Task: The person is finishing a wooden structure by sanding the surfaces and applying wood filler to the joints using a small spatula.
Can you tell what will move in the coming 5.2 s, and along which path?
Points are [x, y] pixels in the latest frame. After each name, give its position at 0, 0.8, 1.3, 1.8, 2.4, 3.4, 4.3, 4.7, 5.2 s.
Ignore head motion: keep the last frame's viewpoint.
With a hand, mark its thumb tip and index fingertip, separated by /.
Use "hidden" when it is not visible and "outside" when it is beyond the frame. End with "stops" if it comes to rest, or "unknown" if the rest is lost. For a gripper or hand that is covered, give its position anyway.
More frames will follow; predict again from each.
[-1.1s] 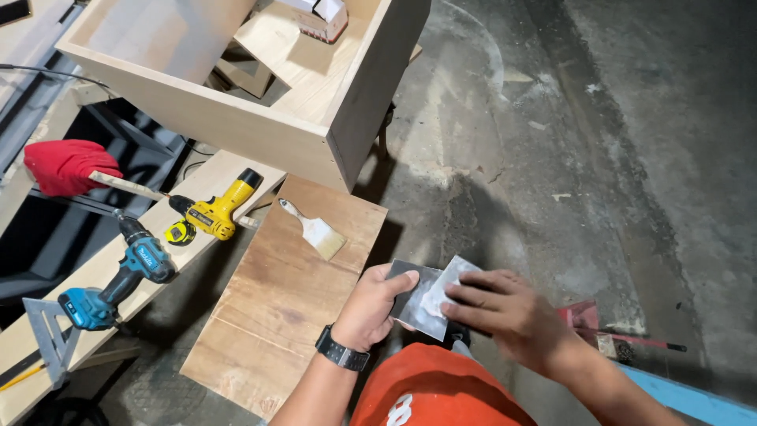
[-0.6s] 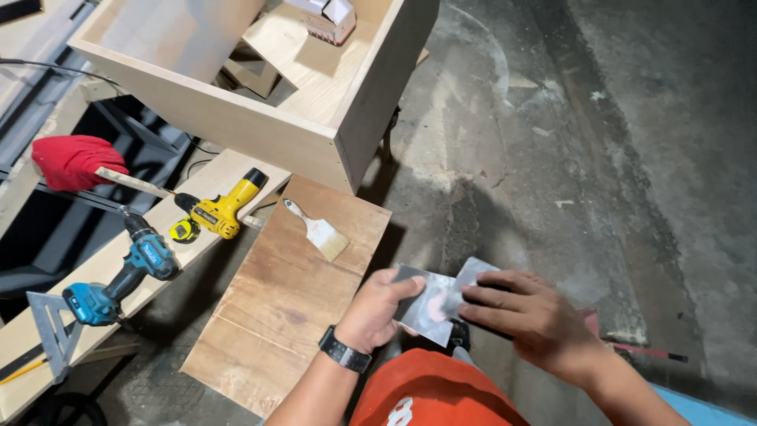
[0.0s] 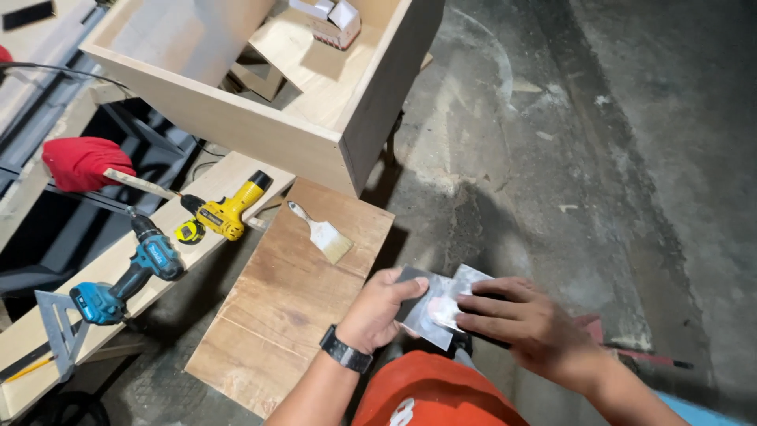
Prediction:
metal scraper with black grip: [426, 305] [427, 292] [431, 294] [426, 285] [430, 288] [429, 279] [435, 288] stops
metal putty spatula with dark grip: [473, 301] [475, 287] [476, 285] [486, 276] [481, 284] [484, 276] [492, 268] [461, 268] [462, 277]
left hand: [428, 280]/[425, 289] [428, 270]/[424, 279] [433, 266]/[428, 277] [424, 263]/[422, 270] [426, 262]/[424, 276] [425, 257]/[423, 272] [425, 267]/[414, 299] [415, 267]/[418, 300] [414, 263]/[421, 292]
right hand: [501, 312]/[460, 319] [512, 299]/[465, 305] [498, 298]/[460, 300] [503, 297]/[471, 297] [496, 300]/[464, 295] [492, 308]/[467, 299] [486, 271]/[489, 274] [454, 275]/[465, 275] [457, 286]/[464, 289]

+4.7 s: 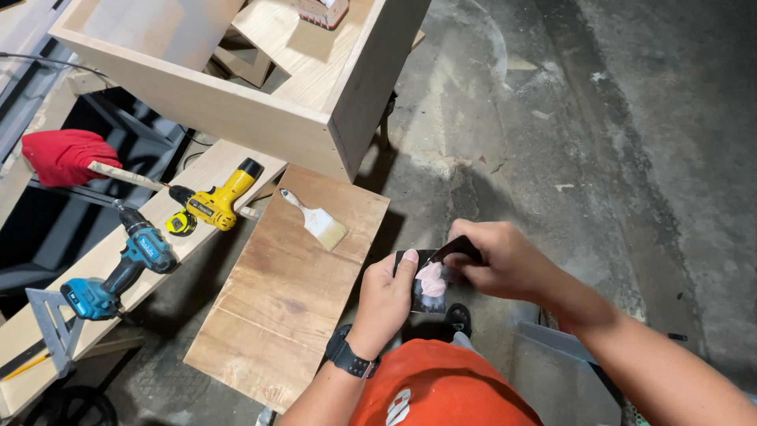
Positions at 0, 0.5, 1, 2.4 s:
metal scraper with black grip: [422, 280] [423, 275] [422, 242] [447, 268]
metal putty spatula with dark grip: [453, 252] [454, 261] [462, 284] [490, 283]
left hand: [407, 252]/[411, 285] [406, 249]/[414, 277] [394, 219]/[405, 236] [432, 247]/[450, 246]
right hand: [445, 259]/[457, 259] [449, 270]/[456, 273] [461, 286]/[460, 282] [481, 303]/[488, 276]

